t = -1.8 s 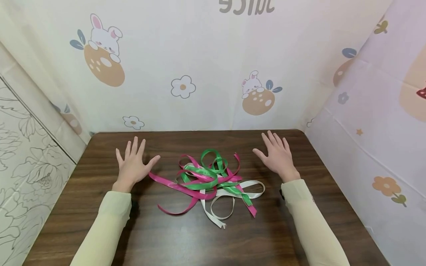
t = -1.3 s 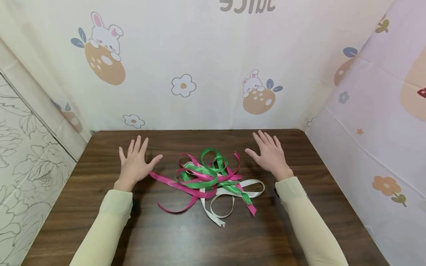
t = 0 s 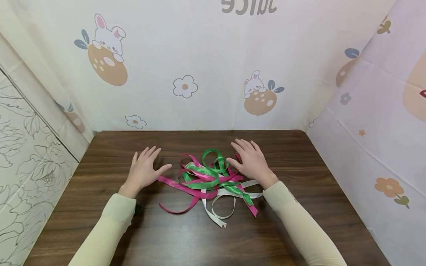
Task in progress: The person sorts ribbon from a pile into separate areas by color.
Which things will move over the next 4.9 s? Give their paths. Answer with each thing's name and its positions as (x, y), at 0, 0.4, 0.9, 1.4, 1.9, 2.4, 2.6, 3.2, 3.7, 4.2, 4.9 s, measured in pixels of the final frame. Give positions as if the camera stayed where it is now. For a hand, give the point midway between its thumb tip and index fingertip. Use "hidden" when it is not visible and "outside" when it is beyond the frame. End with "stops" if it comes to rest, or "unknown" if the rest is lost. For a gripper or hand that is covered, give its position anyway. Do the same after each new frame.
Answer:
pink satin ribbon: (208, 179) (208, 179) (208, 179) (208, 179) (208, 179) (208, 179) (198, 173) (196, 172) (196, 164) (199, 160) (200, 145)
left hand: (171, 158) (173, 159) (179, 164) (181, 167) (184, 170) (186, 176) (186, 176) (186, 175) (185, 169) (185, 164) (175, 155)
right hand: (236, 152) (231, 155) (223, 160) (215, 165) (209, 171) (205, 178) (207, 177) (204, 170) (207, 168) (211, 161) (225, 145)

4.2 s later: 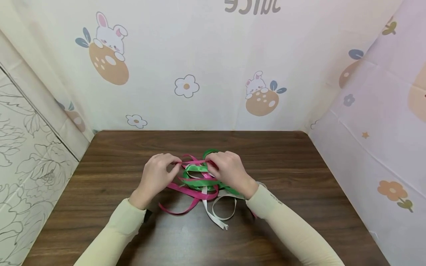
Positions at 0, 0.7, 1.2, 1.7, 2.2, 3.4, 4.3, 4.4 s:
pink satin ribbon: (202, 162) (204, 147) (207, 138) (207, 134) stops
left hand: (185, 164) (176, 155) (165, 151) (156, 150) (148, 148) (140, 137) (140, 134) (141, 133)
right hand: (212, 162) (227, 145) (241, 134) (253, 126) (260, 124) (277, 124) (278, 129) (279, 130)

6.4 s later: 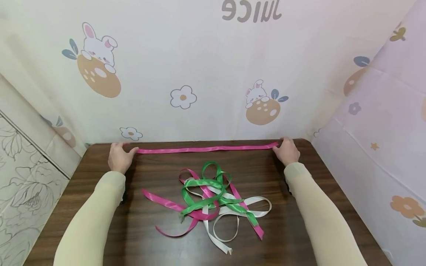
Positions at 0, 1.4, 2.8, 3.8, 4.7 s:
left hand: (138, 146) (152, 156) (178, 165) (185, 170) (186, 171)
right hand: (285, 144) (274, 145) (241, 151) (217, 160) (202, 168)

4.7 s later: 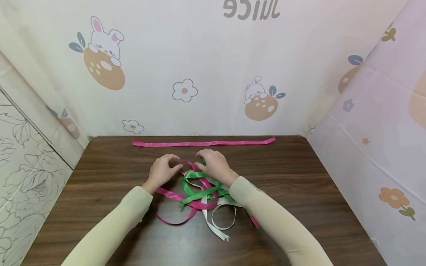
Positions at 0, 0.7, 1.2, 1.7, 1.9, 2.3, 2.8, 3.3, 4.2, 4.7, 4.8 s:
pink satin ribbon: (212, 205) (212, 205) (213, 206) (214, 189) (217, 182) (220, 166) (216, 157) (214, 155) (209, 152) stops
left hand: (187, 164) (190, 168) (189, 169) (184, 166) (184, 165) (180, 161) (172, 157) (163, 156) (148, 154) (142, 154) (141, 154)
right hand: (202, 161) (199, 168) (203, 168) (208, 165) (211, 163) (219, 160) (227, 159) (239, 156) (262, 153) (269, 152) (270, 151)

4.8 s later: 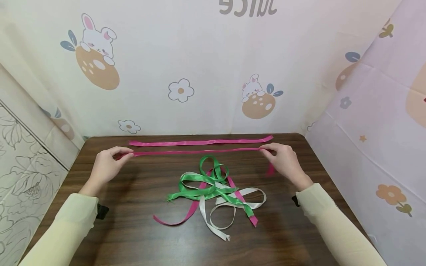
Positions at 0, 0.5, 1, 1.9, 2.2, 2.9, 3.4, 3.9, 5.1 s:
right hand: (268, 150) (274, 149) (279, 147) (283, 142) (281, 143) (276, 145) stops

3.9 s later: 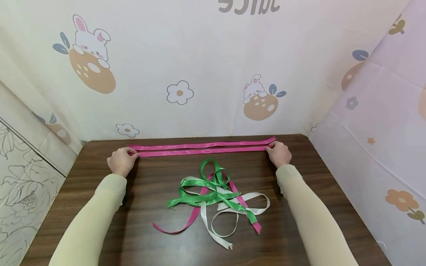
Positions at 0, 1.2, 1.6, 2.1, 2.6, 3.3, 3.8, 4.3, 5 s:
left hand: (141, 154) (138, 151) (135, 151) (130, 152) (134, 150) (142, 155) (151, 165) (163, 190) (179, 223)
right hand: (275, 148) (276, 148) (277, 148) (277, 148) (276, 151) (270, 154) (262, 162) (247, 169) (215, 192)

